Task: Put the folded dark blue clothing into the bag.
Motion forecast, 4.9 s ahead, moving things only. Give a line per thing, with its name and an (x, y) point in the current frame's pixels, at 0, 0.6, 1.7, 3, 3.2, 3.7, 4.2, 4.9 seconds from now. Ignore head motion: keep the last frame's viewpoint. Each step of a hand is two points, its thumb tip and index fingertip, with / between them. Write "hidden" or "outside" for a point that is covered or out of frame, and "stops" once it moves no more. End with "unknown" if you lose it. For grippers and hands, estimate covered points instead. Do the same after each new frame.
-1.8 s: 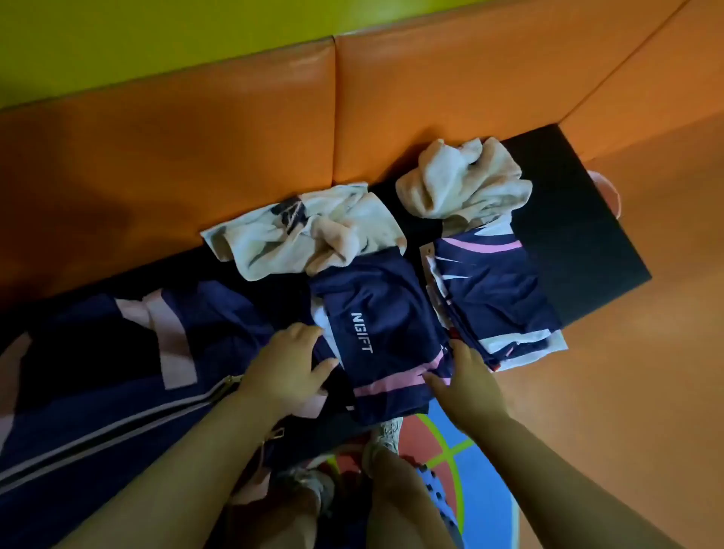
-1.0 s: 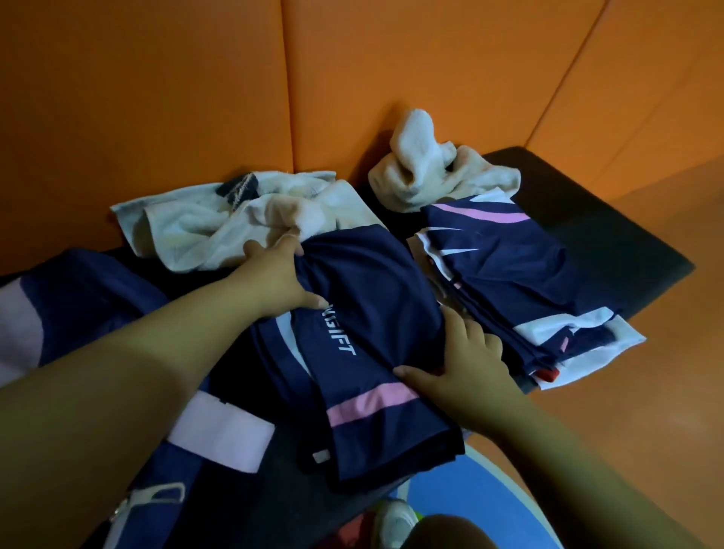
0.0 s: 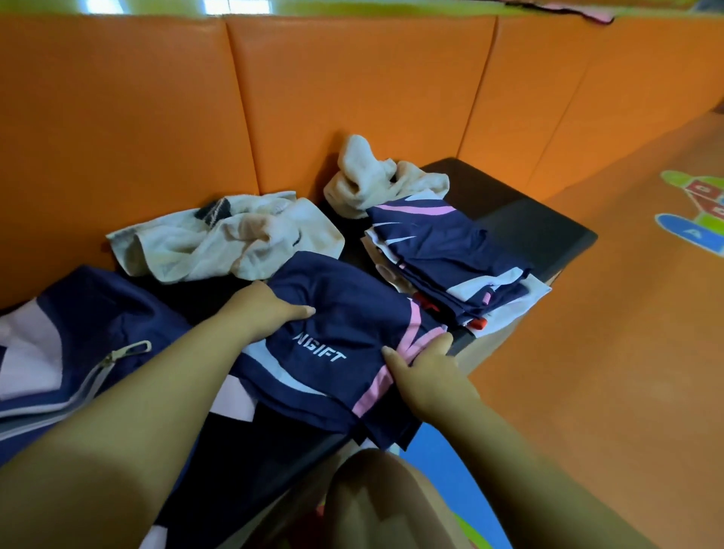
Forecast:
navy shorts with NGIFT logo: (337, 342) (356, 371) (345, 368) (313, 340) (231, 321) (4, 477) outside outside
navy duffel bag with pink straps: (79, 368) (79, 368) (79, 368) (79, 368) outside outside outside (28, 452)
left hand: (327, 310)/(292, 309) (340, 352)/(295, 346) (320, 322)/(332, 336) (193, 454)/(193, 432) (31, 520)/(28, 513) outside outside outside
right hand: (382, 345)/(442, 335) (416, 349)/(462, 339) (308, 397)/(366, 303) (347, 376)/(339, 288) (282, 354)/(264, 258) (128, 448)/(29, 349) (29, 528)/outside outside

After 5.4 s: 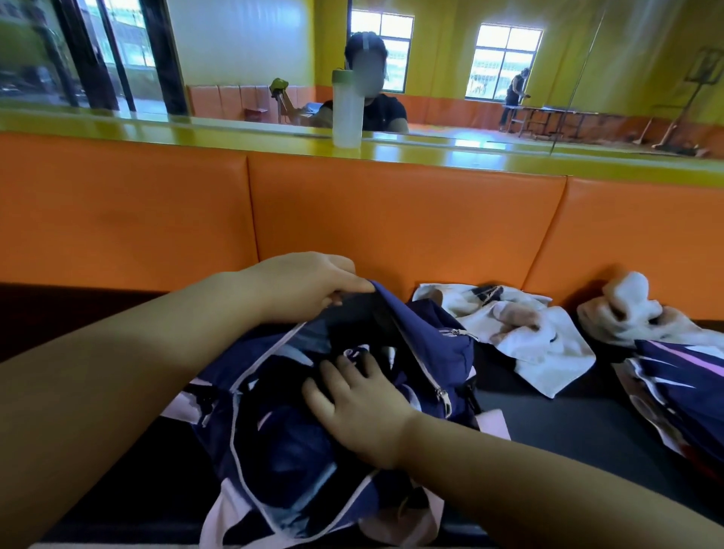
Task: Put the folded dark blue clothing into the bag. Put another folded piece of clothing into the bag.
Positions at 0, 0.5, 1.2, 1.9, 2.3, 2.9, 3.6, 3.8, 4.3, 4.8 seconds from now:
navy shorts with NGIFT logo: (300, 436) (351, 412) (346, 437) stops
navy, pink and white jersey: (684, 396) (684, 396) (684, 396) (684, 396) (684, 396) outside (692, 452) (696, 463) (714, 487) (720, 484)
navy duffel bag with pink straps: (328, 402) (334, 401) (349, 416) (354, 416) (308, 363) stops
left hand: (336, 292)/(377, 287) (315, 293)/(360, 291) (346, 317)/(376, 310) (425, 360)/(423, 338) (621, 459)/(607, 448) (721, 410)/(714, 376) (683, 414)/(635, 379) (676, 435)/(615, 381) (701, 474)/(645, 388) (707, 470)/(699, 460)
right hand: (334, 411)/(321, 373) (398, 399)/(361, 351) (380, 454)/(352, 387) (468, 481)/(446, 456) (692, 489)/(677, 460) outside outside outside outside outside

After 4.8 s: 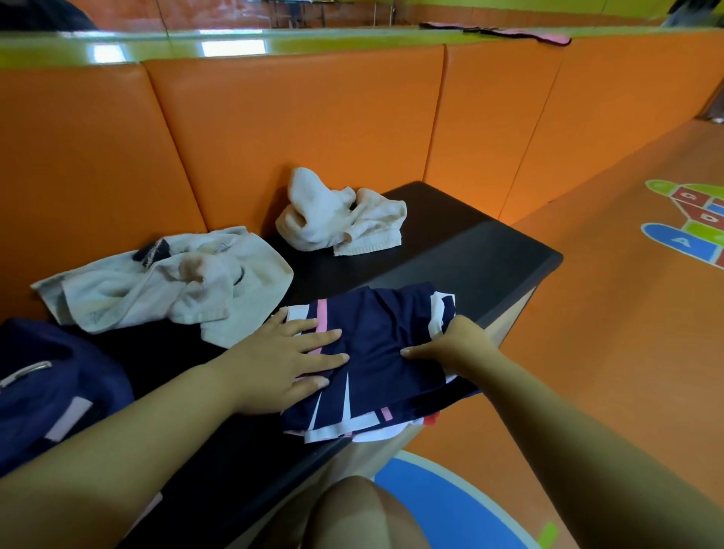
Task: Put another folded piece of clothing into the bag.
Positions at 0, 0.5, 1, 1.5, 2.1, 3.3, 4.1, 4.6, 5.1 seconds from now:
navy, pink and white jersey: (373, 360) (352, 347) (348, 347) (325, 343) (316, 331) hidden hidden outside hidden
navy duffel bag with pink straps: (57, 391) (57, 391) (57, 391) (57, 391) (57, 391) outside outside hidden hidden
left hand: (328, 377)/(353, 350) (304, 412)/(334, 356) (292, 397)/(324, 342) (311, 353)/(303, 318) (271, 371)/(281, 321) outside unknown
right hand: (400, 350)/(441, 347) (371, 314)/(376, 273) (370, 309)/(369, 273) (328, 416)/(330, 298) (344, 361)/(329, 302) outside outside outside outside

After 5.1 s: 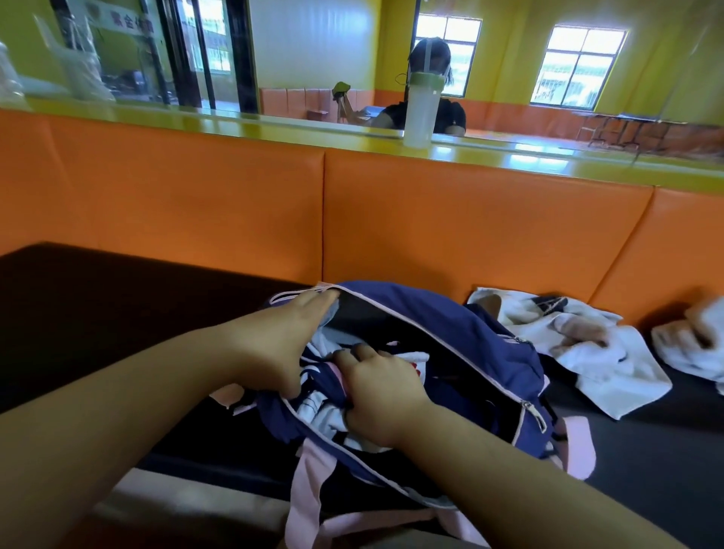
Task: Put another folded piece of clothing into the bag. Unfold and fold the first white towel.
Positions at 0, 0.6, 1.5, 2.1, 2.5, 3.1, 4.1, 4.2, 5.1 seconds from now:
navy, pink and white jersey: (337, 391) (344, 403) (350, 413) (402, 421) (402, 421) hidden hidden hidden hidden
navy duffel bag with pink straps: (402, 379) (410, 385) (412, 394) (388, 395) (353, 369) stops
white towel with dark patterned stripe: (583, 342) (583, 342) (583, 342) (583, 342) (583, 342) (583, 342) (680, 405) (680, 411) (720, 463)
left hand: (293, 390)/(344, 298) (306, 397)/(346, 304) (310, 419)/(346, 330) (375, 401)/(369, 377) (581, 434)/(572, 425) (617, 392)/(606, 377) (679, 408)/(653, 363) (667, 413)/(635, 392) (704, 533)/(699, 542)
right hand: (343, 403)/(329, 352) (363, 408)/(331, 357) (360, 463)/(318, 416) (450, 465)/(432, 448) (669, 434)/(652, 427) (675, 404)/(675, 388) outside outside outside

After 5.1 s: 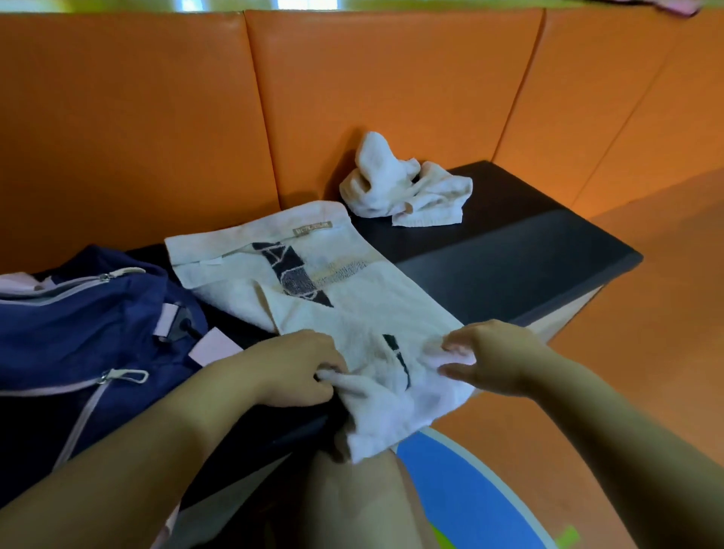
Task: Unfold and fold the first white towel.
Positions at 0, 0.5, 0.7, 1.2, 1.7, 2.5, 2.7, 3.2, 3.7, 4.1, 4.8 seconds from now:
white towel with dark patterned stripe: (334, 311) (337, 314) (336, 312) (357, 314) (358, 301) (371, 173) (365, 193) (359, 169) (371, 308) (376, 322) (372, 308)
left hand: (328, 383)/(341, 384) (300, 291)/(285, 285) (292, 295)/(281, 305) (279, 280)/(264, 286) (194, 175)/(187, 161) outside outside outside (207, 315)/(204, 297) (247, 269)/(244, 267) (318, 288)/(325, 270)
right hand: (432, 364)/(435, 343) (388, 285)/(402, 267) (392, 288)/(407, 286) (431, 254)/(438, 250) (500, 136)/(498, 122) outside outside (555, 12)/(559, 14) (535, 276)/(537, 273) (502, 269)/(503, 271) (413, 299)/(415, 290)

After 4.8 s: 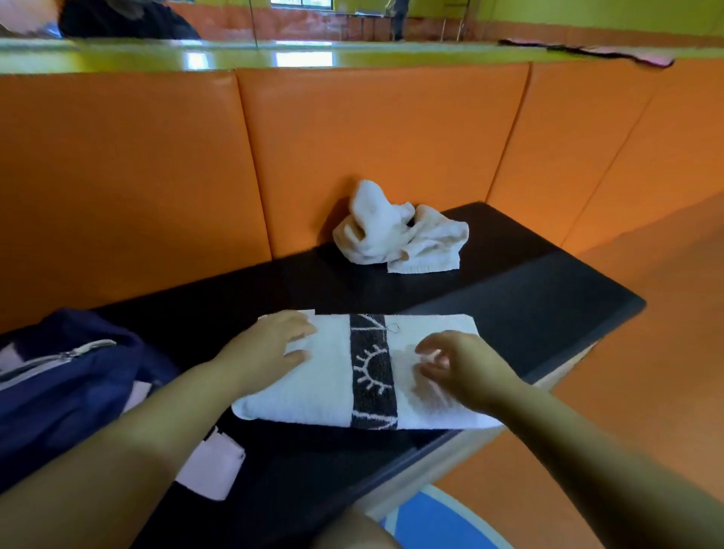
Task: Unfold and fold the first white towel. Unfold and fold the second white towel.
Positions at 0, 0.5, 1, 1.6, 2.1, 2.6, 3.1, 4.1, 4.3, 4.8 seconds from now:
white towel with dark patterned stripe: (369, 371) (371, 377) (380, 377) (385, 387) (390, 396) (398, 416) (401, 352) (311, 312) (303, 304) (295, 300)
crumpled white towel: (398, 232) (398, 232) (398, 232) (398, 232) (398, 232) (398, 232) (398, 232) (398, 232) (398, 232) (409, 244)
left hand: (309, 349)/(317, 328) (335, 421)/(340, 385) (336, 447)/(345, 405) (336, 505)/(349, 442) (353, 535)/(344, 438) (329, 440)/(337, 432) (364, 299)/(356, 290) (320, 315)/(316, 287) (309, 304)/(305, 279) (303, 300)/(296, 283)
right hand: (413, 362)/(414, 351) (446, 350)/(428, 332) (397, 519)/(366, 451) (380, 520)/(386, 458) (416, 482)/(415, 455) (452, 404)/(442, 403) (442, 331)/(469, 291) (363, 287)/(369, 275) (393, 263)/(393, 252) (424, 272)/(422, 280)

